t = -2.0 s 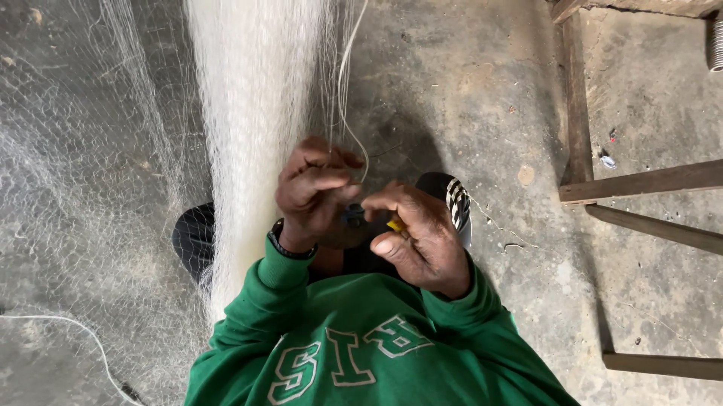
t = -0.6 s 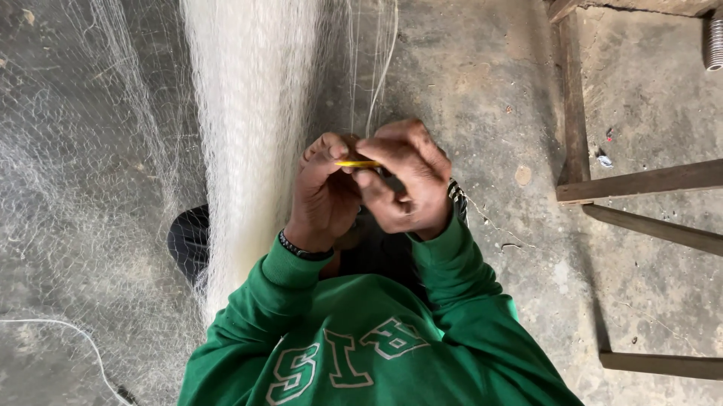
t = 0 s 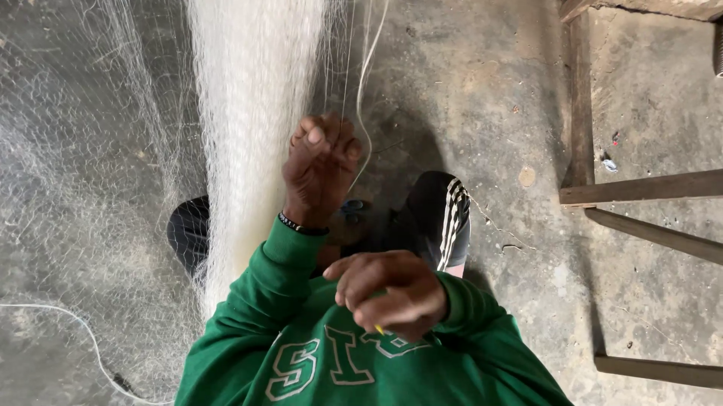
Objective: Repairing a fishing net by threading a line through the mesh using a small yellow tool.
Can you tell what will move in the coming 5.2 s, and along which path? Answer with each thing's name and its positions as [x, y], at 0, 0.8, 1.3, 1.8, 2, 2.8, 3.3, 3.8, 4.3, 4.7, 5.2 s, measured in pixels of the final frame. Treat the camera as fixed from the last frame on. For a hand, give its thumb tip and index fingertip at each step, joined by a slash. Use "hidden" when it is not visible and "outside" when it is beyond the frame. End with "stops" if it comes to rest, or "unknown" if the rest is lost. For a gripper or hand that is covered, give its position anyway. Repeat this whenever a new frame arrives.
small yellow netting needle: [378, 328] [403, 234] [380, 314] [349, 178] [345, 179] [373, 193] [382, 177] [409, 164] [365, 223] [383, 174] [359, 165]
white fishing net: [251, 130] [251, 129] [243, 129] [242, 134] [241, 134] [253, 119] [250, 120] [243, 116] [248, 121] stops
white cord: [364, 130] [348, 145] [348, 139] [342, 130] [344, 127] [369, 133] [372, 135] [351, 133] [368, 136] [361, 138] [363, 133]
left hand: [323, 135]/[315, 149] [319, 175]/[307, 180] [327, 184]/[314, 194] [324, 184]/[311, 179] [330, 187]/[319, 177] [345, 174]/[341, 160] [343, 152]/[330, 138] [310, 154]/[300, 148] [348, 168]/[315, 152] [319, 165]/[317, 156] [337, 175]/[327, 169]
right hand: [369, 319]/[363, 321] [408, 240]/[389, 235] [378, 315]/[363, 313] [357, 176]/[360, 182] [351, 176]/[352, 183] [376, 193]/[377, 188] [382, 177]/[383, 172] [390, 157]/[397, 136] [369, 222]/[331, 228] [377, 177]/[365, 158] [374, 164]/[364, 163]

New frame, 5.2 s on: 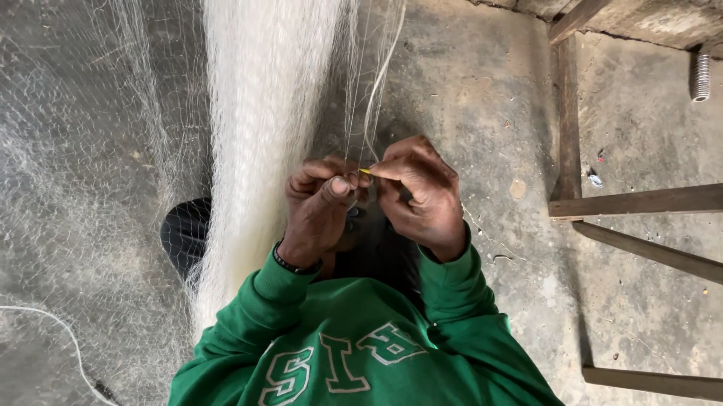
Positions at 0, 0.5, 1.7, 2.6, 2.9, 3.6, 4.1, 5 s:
small yellow netting needle: [366, 171] [367, 191] [368, 258] [437, 312] [567, 293] [471, 195] [489, 193] [474, 194]
white fishing net: [258, 130] [261, 130] [261, 133] [277, 136] [272, 139] [281, 126] [271, 125] [287, 124]
white cord: [368, 141] [381, 138] [377, 140] [383, 148] [379, 150] [501, 145] [525, 150] [497, 150]
left hand: [342, 181]/[333, 175] [354, 177]/[358, 177] [356, 171]/[353, 166] [347, 164]/[349, 161] [348, 164]/[352, 164] [377, 144]/[386, 120] [368, 167]/[360, 148] [333, 162]/[333, 154]
right hand: [380, 171]/[371, 170] [379, 187]/[373, 197] [365, 322]/[366, 324] [472, 394]/[463, 397] [667, 361]/[631, 322] [508, 173]/[499, 173] [529, 174]/[523, 176] [504, 172]/[496, 172]

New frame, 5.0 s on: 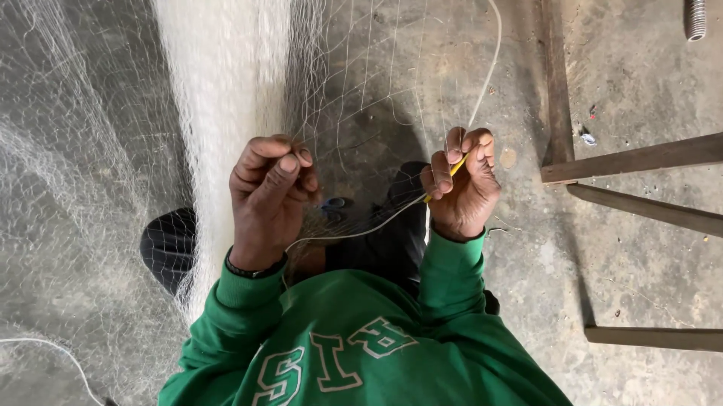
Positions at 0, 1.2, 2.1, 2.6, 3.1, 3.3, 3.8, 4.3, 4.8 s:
small yellow netting needle: [448, 176] [449, 171] [453, 168] [459, 162] [464, 158] [465, 156] [470, 158] stops
left hand: [288, 162]/[287, 153] [263, 157]/[258, 152] [277, 150]/[272, 146] [268, 152]/[263, 149] [271, 154]/[266, 151] [271, 155]/[266, 152] [281, 156]/[280, 152] [317, 166]/[315, 162] [425, 153]/[423, 124]

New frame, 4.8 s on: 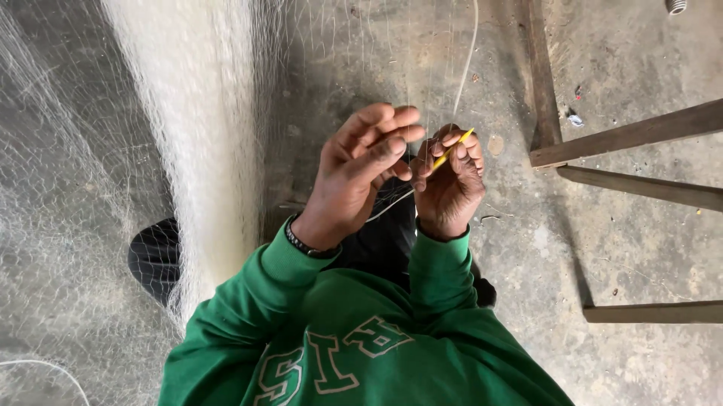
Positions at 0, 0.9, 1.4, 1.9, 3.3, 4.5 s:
small yellow netting needle: [451, 150] [468, 196] [392, 234] [375, 243] [488, 298] [361, 173]
white cord: [455, 113] [381, 126] [378, 130] [374, 138] [363, 137] [359, 143]
left hand: [399, 146]/[396, 116] [382, 161]/[374, 144] [393, 180]/[374, 149] [383, 179]/[380, 183] [372, 162]/[365, 171] [338, 161]/[360, 174]
right hand: [462, 146]/[448, 142] [473, 202]/[464, 196] [394, 243]/[379, 237] [381, 245]/[365, 244] [492, 313]/[497, 304] [371, 163]/[369, 167]

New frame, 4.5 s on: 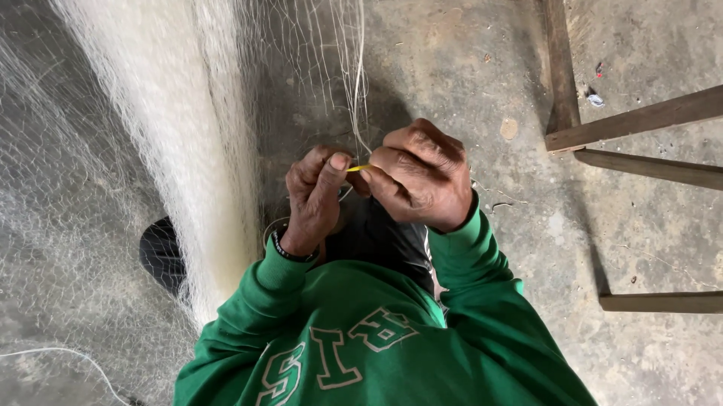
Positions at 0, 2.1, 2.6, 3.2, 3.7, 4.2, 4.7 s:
small yellow netting needle: [359, 168] [530, 242] [438, 160] [462, 156] [463, 148] [453, 145] [431, 153]
white fishing net: [194, 130] [205, 128] [214, 113] [223, 107] [221, 112] [211, 116] [205, 100]
white cord: [358, 135] [359, 130] [422, 125] [461, 112] [460, 112] [455, 109] [433, 115]
left hand: [337, 155]/[360, 168] [370, 157]/[361, 168] [365, 175]/[357, 159] [379, 155]/[351, 120] [324, 152]/[336, 153] [294, 153]/[302, 143] [303, 160]/[283, 152]
right hand: [369, 157]/[368, 161] [532, 237]/[541, 247] [458, 153]/[438, 152] [479, 149]/[464, 151] [480, 138]/[466, 141] [469, 135]/[456, 137] [440, 145]/[428, 149]

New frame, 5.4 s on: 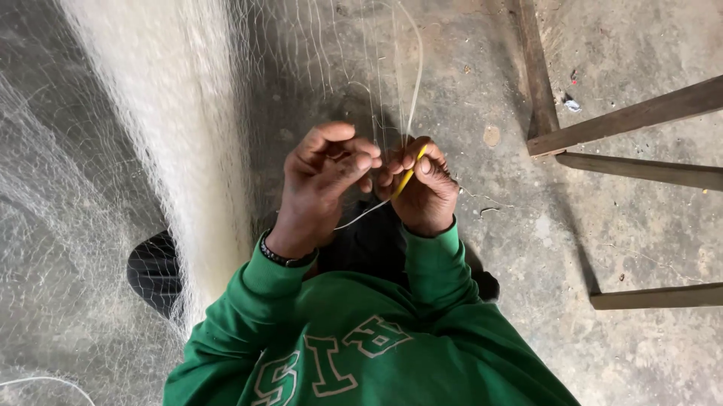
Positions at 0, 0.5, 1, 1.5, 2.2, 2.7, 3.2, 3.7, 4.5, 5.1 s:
small yellow netting needle: [409, 173] [407, 170] [405, 168] [402, 167] [398, 166] [399, 168] [396, 169] [398, 165] [363, 290] [356, 132]
white fishing net: [190, 130] [189, 132] [185, 133] [184, 132] [182, 134] [182, 136] [181, 138] [183, 138] [180, 134] [169, 144]
white cord: [408, 133] [405, 134] [405, 127] [396, 128] [386, 130] [384, 134] [381, 136] [387, 132] [332, 134] [345, 130]
left hand: [365, 162]/[351, 134] [368, 157]/[347, 129] [362, 169]/[342, 147] [338, 145]/[368, 126] [327, 144]/[352, 131] [331, 146]/[357, 155] [319, 159]/[339, 160] [317, 154]/[340, 162] [346, 178]/[333, 178] [368, 166]/[370, 156]
right hand: [422, 159]/[406, 163] [421, 157]/[406, 160] [421, 150]/[407, 154] [414, 152]/[402, 157] [410, 154]/[397, 160] [406, 160]/[395, 167] [404, 160]/[393, 166] [407, 153]/[394, 159] [361, 293]/[353, 289] [369, 137]/[359, 126]

